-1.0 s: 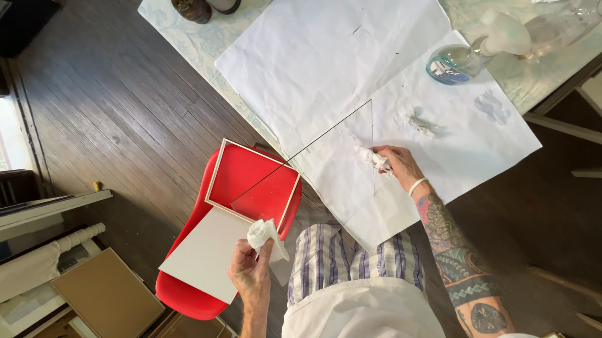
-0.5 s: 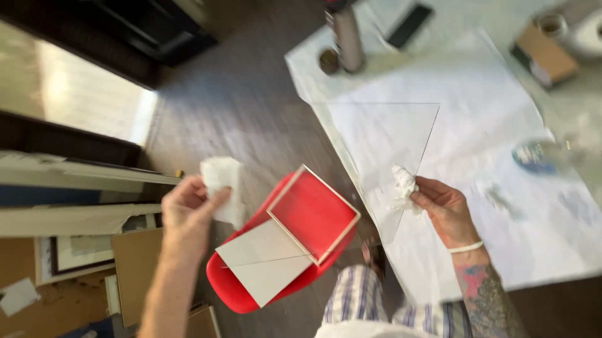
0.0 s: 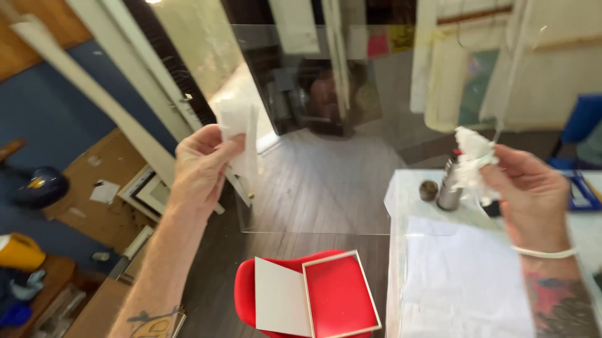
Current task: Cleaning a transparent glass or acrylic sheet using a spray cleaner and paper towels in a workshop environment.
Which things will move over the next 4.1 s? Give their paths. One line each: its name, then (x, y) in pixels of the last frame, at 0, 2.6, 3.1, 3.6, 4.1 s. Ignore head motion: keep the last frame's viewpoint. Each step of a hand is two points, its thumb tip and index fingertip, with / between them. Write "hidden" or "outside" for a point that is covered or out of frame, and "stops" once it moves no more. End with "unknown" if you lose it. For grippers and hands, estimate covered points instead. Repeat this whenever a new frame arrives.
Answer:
transparent glass sheet: (362, 131) outside outside outside (542, 194)
folded white paper towel: (237, 131) (460, 103) (533, 125) (541, 241) (412, 250)
crumpled paper towel wad: (472, 164) hidden hidden hidden outside
left hand: (248, 139)/(243, 133) (461, 112)/(456, 85) (528, 131)/(526, 104) (545, 237)/(554, 238) (420, 257)/(418, 248)

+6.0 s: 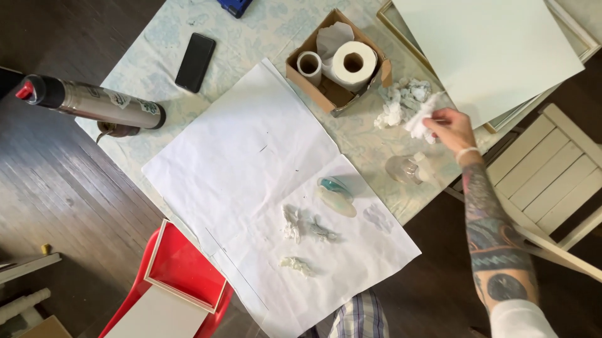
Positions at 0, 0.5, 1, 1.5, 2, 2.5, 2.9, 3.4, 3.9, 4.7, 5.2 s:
loose white paper towel: (422, 119) (499, 219) outside outside outside outside outside outside outside outside outside
right hand: (420, 123)/(428, 118) (516, 215)/(529, 195) outside outside outside outside outside outside outside outside outside

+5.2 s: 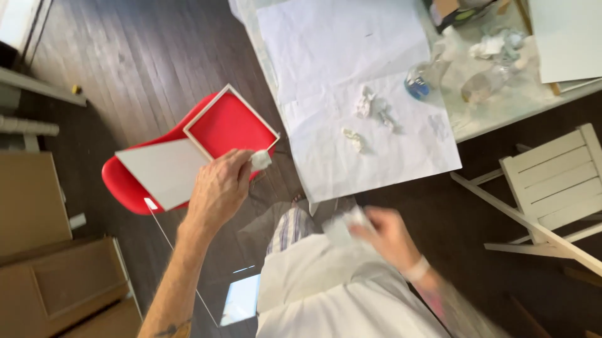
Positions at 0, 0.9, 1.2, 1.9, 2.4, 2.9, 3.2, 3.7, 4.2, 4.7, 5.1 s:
transparent glass sheet: (259, 235) (264, 233) (263, 237) (276, 230) (266, 221) (340, 200) (346, 177) (282, 200) (267, 202) (272, 204) (277, 207)
folded white paper towel: (260, 161) (259, 153) (263, 155) (276, 150) (125, 188) (267, 264) (274, 227) (188, 208) (222, 84) (253, 113) (260, 118)
loose white paper towel: (346, 226) (326, 155) (352, 214) (303, 108) (336, 143) (408, 133) (423, 127) (364, 220) (357, 228) (366, 246) (321, 135)
left hand: (248, 166)/(253, 166) (246, 160)/(255, 159) (252, 165)/(257, 160) (265, 149)/(265, 161) (123, 207)/(128, 187) (259, 262)/(270, 252) (270, 226)/(274, 217) (183, 200)/(197, 194) (213, 90)/(209, 115) (237, 107)/(235, 126) (249, 117)/(248, 126)
right hand: (349, 225)/(364, 234) (320, 155)/(339, 168) (350, 209)/(364, 215) (299, 106)/(306, 122) (331, 151)/(354, 145) (408, 130)/(399, 127) (424, 123)/(415, 120) (362, 217)/(356, 214) (357, 230)/(351, 222) (359, 246)/(364, 245) (325, 127)/(335, 138)

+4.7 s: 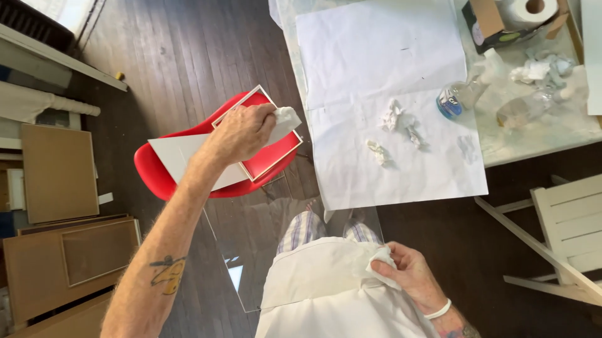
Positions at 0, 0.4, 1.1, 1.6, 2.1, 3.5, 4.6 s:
transparent glass sheet: (292, 211) (296, 215) (298, 217) (295, 219) (297, 217) (309, 200) (303, 185)
folded white paper towel: (284, 122) (291, 127) (299, 127) (301, 127) (302, 125) (202, 212) (195, 174)
loose white paper towel: (380, 266) (347, 150) (349, 130) (380, 190) (389, 272) (382, 133) (404, 164)
left hand: (270, 115)/(266, 132) (280, 126)/(277, 134) (287, 128)/(285, 134) (285, 127)/(287, 134) (287, 123)/(286, 133) (190, 202)/(202, 190) (194, 170)/(197, 158)
right hand: (372, 264)/(378, 264) (352, 142)/(361, 154) (348, 119)/(357, 131) (360, 189)/(375, 198) (370, 273)/(384, 274) (388, 122)/(376, 127) (420, 168)/(412, 150)

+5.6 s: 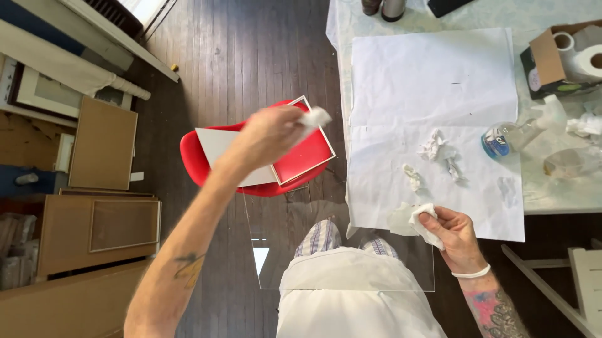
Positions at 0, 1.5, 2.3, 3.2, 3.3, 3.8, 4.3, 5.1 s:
transparent glass sheet: (334, 211) (334, 225) (344, 222) (337, 227) (338, 229) (358, 232) (353, 227) (403, 218)
folded white paper towel: (314, 119) (345, 160) (356, 157) (360, 160) (360, 161) (377, 166) (371, 163) (304, 255)
loose white paper towel: (417, 222) (415, 243) (418, 171) (418, 227) (415, 284) (468, 114) (401, 171) (481, 187)
left hand: (298, 132)/(297, 131) (333, 162)/(340, 157) (345, 159)/(352, 153) (344, 162)/(355, 155) (347, 157)/(353, 158) (364, 166)/(374, 161) (358, 155)/(363, 164) (298, 258)/(305, 250)
right hand: (416, 213)/(416, 212) (415, 243)/(421, 256) (418, 159)/(422, 172) (418, 227)/(431, 247) (418, 284)/(420, 296) (474, 113)/(475, 121) (396, 167)/(405, 178) (489, 184)/(476, 179)

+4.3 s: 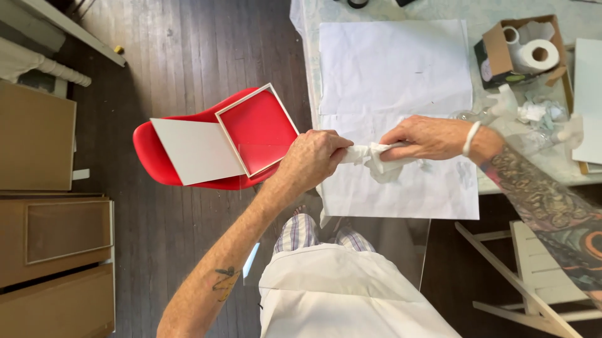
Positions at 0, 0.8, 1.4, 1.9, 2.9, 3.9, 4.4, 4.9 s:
transparent glass sheet: (339, 221) (382, 207) (392, 193) (304, 194) (287, 209) (283, 211) (289, 219) (298, 225)
folded white paper towel: (354, 154) (286, 251) (303, 212) (215, 157) (261, 113) (267, 125) (265, 143) (286, 145)
loose white paper towel: (385, 161) (451, 173) (469, 162) (375, 230) (366, 252) (364, 249) (362, 248) (364, 148)
left hand: (341, 147)/(345, 155) (280, 255)/(287, 246) (301, 214)/(296, 210) (213, 156)/(213, 151) (252, 95)/(254, 107) (270, 101)/(254, 129) (269, 131)/(263, 141) (285, 139)/(285, 141)
right hand: (380, 157)/(388, 169) (458, 170)/(446, 166) (477, 161)/(460, 158) (375, 231)/(371, 221) (364, 258)/(360, 250) (362, 256)/(358, 250) (361, 249)/(356, 251) (364, 141)/(363, 148)

